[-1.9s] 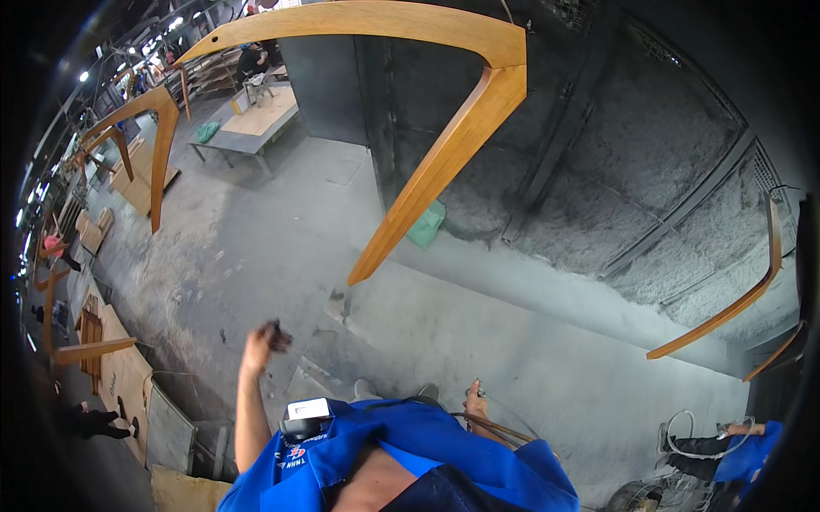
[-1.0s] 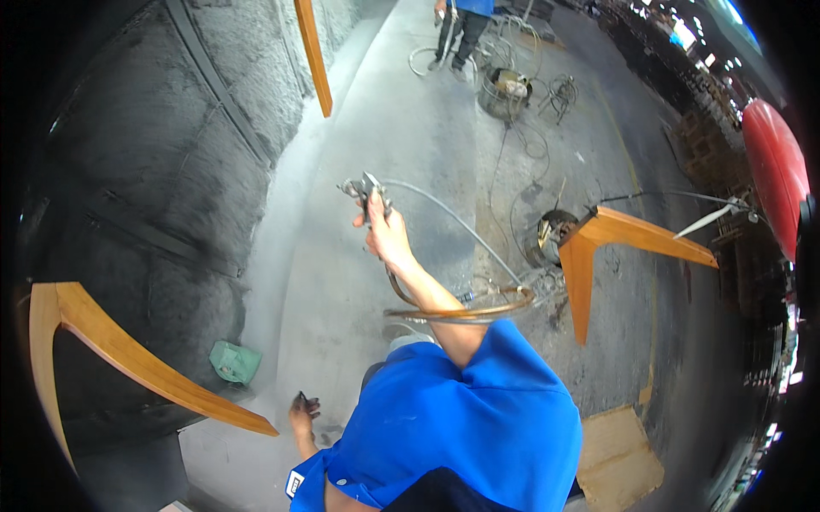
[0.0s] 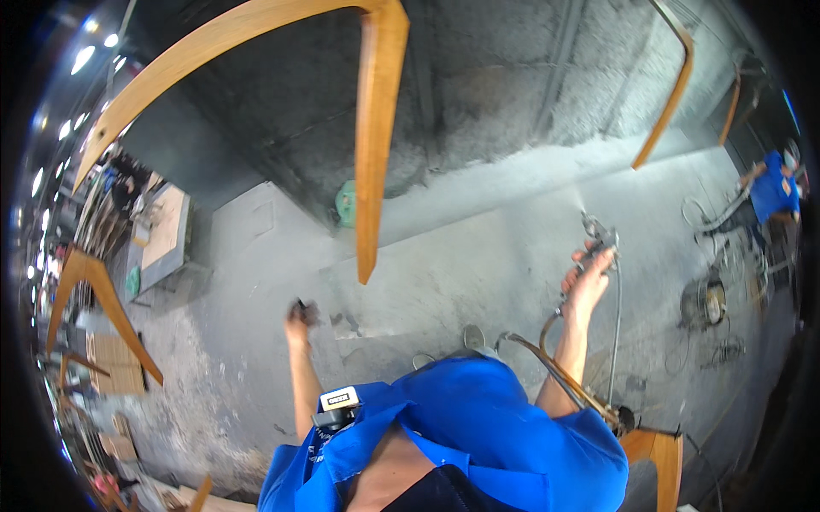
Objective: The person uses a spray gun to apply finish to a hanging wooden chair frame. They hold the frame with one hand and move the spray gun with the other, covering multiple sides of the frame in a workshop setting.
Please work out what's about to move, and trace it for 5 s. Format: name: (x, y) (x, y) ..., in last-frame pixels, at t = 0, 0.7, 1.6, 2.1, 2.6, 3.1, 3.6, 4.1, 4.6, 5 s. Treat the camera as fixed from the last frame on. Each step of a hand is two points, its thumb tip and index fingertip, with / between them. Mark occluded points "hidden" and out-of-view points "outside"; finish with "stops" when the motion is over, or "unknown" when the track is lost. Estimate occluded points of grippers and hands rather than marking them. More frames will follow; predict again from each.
metal spray gun with hoses: (597, 242) (611, 226) (666, 259) (618, 249) (589, 156) (634, 131) (605, 189) (620, 189) (625, 106) (624, 131)
V-shaped wooden chair frame: (384, 19) (384, 19) (456, 11) outside outside outside outside outside outside outside
left hand: (296, 306)/(300, 299) (81, 142)/(78, 124) unknown
right hand: (610, 250)/(587, 244) (622, 235)/(595, 229) (682, 263)/(653, 255) (659, 265)/(596, 257) (610, 168)/(569, 159) (652, 153)/(611, 139) (615, 196)/(590, 203) (633, 192)/(606, 202) (636, 109)/(605, 108) (638, 131)/(614, 139)

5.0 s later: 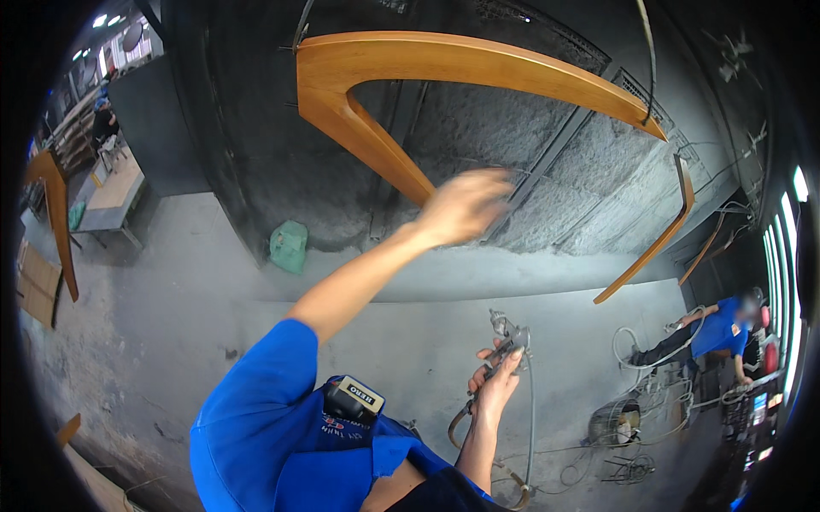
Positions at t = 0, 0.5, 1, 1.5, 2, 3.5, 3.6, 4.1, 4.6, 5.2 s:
metal spray gun with hoses: (509, 339) (520, 313) (597, 387) (685, 373) (585, 388) (557, 364) (560, 365) (518, 400) (559, 409) (629, 385)
V-shaped wooden chair frame: (327, 77) (294, 132) (282, 157) (322, 144) (351, 128) (405, 136) (413, 138) (514, 210) (514, 200) (588, 250)
left hand: (499, 212)/(505, 189) (235, 165)/(248, 152) (218, 198)/(232, 186) (245, 184)/(262, 175) (280, 163)/(285, 146) (285, 147)/(283, 132) (281, 141)/(279, 129) (189, 136)/(187, 119) (311, 137)/(314, 131) (357, 165)/(350, 153)
right hand: (521, 349)/(496, 341) (534, 319)/(508, 312) (607, 426)/(565, 390) (692, 396)/(673, 359) (601, 425)/(553, 377) (569, 369)/(543, 364) (572, 371)/(544, 365) (522, 429)/(493, 402) (570, 414)/(546, 409) (637, 407)/(605, 380)

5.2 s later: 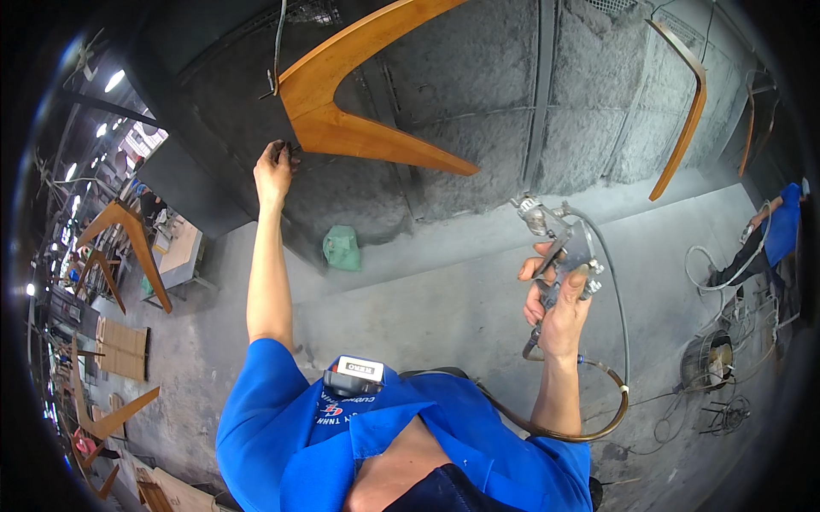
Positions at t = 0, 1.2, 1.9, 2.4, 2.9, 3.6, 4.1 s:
metal spray gun with hoses: (566, 246) hidden outside (770, 132) (688, 354) (574, 286) (718, 296)
V-shaped wooden chair frame: (311, 113) (416, 69) (467, 86) (491, 81) (544, 106) (527, 104) (566, 83)
left hand: (285, 148)/(284, 143) (431, 124)/(436, 119) (481, 132)/(485, 125) (509, 132)/(505, 123) (542, 64)/(535, 38) (586, 65)/(587, 54) (608, 45)/(621, 43)

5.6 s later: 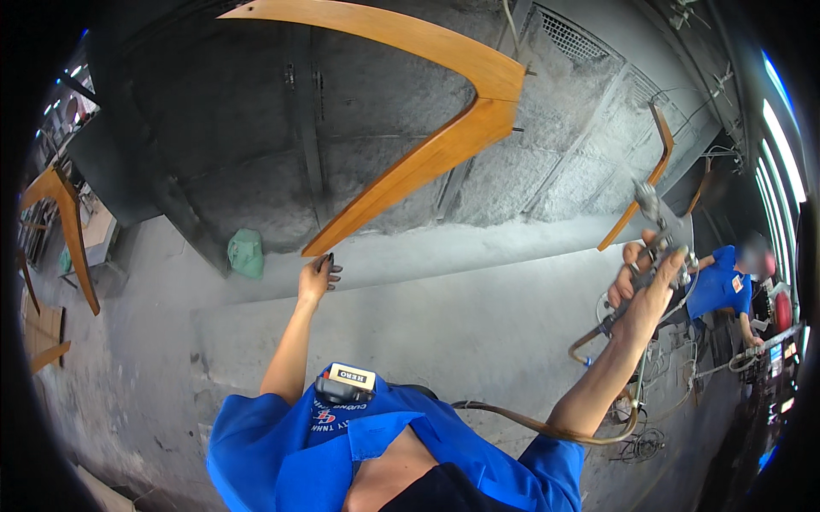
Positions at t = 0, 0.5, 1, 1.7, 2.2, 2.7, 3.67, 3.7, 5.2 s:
metal spray gun with hoses: (662, 237) (583, 127) (667, 365) (613, 257) (651, 328) (424, 336) (435, 366) (433, 364) (571, 305)
V-shaped wooden chair frame: (495, 102) (519, 92) (530, 110) (550, 115) (522, 82) stops
left hand: (328, 258)/(331, 255) (318, 266)/(321, 266) (292, 257)/(303, 267) (304, 271)/(318, 277) (311, 267)/(317, 275) (313, 357)/(311, 362) (333, 345)/(331, 351) (330, 348)/(328, 355) (330, 357)/(325, 358)
right hand: (684, 249)/(643, 232) (606, 138)/(552, 136) (681, 374)/(652, 351) (631, 294)/(576, 258) (655, 353)/(625, 317) (418, 349)/(426, 336) (441, 374)/(443, 371) (431, 377)/(434, 375) (572, 316)/(560, 303)

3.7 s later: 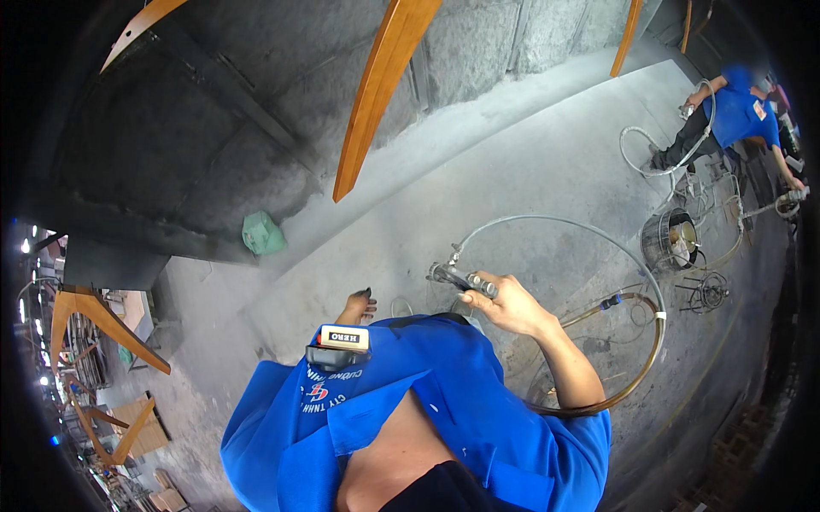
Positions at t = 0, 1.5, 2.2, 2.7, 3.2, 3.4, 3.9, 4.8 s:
metal spray gun with hoses: (464, 279) (600, 168) (603, 182) (468, 239) (426, 222) (357, 214) (304, 222) (239, 216)
V-shaped wooden chair frame: (72, 301) (72, 301) (72, 301) (72, 301) (72, 301) (72, 301) (64, 287) (57, 283)
left hand: (369, 287)/(371, 293) (372, 295)/(370, 298) (374, 302)/(373, 307) (378, 309)/(376, 314) (353, 310)/(354, 312) (257, 306)/(260, 309) (138, 291)/(130, 302) (232, 274)/(231, 281)
right hand: (466, 296)/(470, 289) (606, 185)/(585, 168) (604, 209)/(578, 187) (472, 252)/(466, 257) (425, 207)/(426, 213) (355, 197)/(358, 195) (287, 186)/(299, 202) (267, 187)/(221, 184)

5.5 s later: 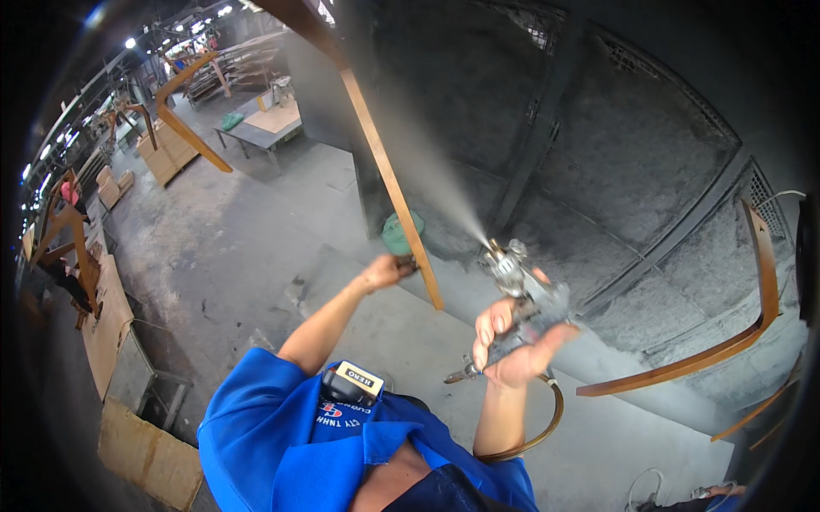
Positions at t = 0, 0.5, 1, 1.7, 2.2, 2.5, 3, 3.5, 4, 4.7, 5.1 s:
metal spray gun with hoses: (528, 307) (485, 214) (476, 288) (505, 263) (506, 271) (526, 301) (542, 323) (507, 341) (583, 375) (403, 351) (602, 435)
V-shaped wooden chair frame: (341, 61) (336, 57) (339, 128) (337, 68) (324, 60) (314, 79) (292, 127) (321, 106) (339, 98) (360, 98) (347, 95)
left hand: (413, 268)/(414, 258) (308, 55)/(322, 31) (374, 49)/(404, 44) (458, 70)/(475, 39) (576, 135)/(587, 105) (554, 130)/(561, 107) (241, 158)/(246, 149) (274, 134)/(284, 128) (295, 124)/(307, 119) (316, 120)/(325, 115) (309, 118)/(317, 112)
right hand: (581, 329)/(532, 265) (519, 204)/(487, 186) (493, 273)/(469, 282) (533, 258)/(501, 242) (538, 270)/(529, 246) (553, 300)/(553, 287) (571, 319)/(567, 299) (527, 412)/(542, 313) (608, 436)/(643, 345) (403, 410)/(447, 323) (613, 495)/(655, 422)

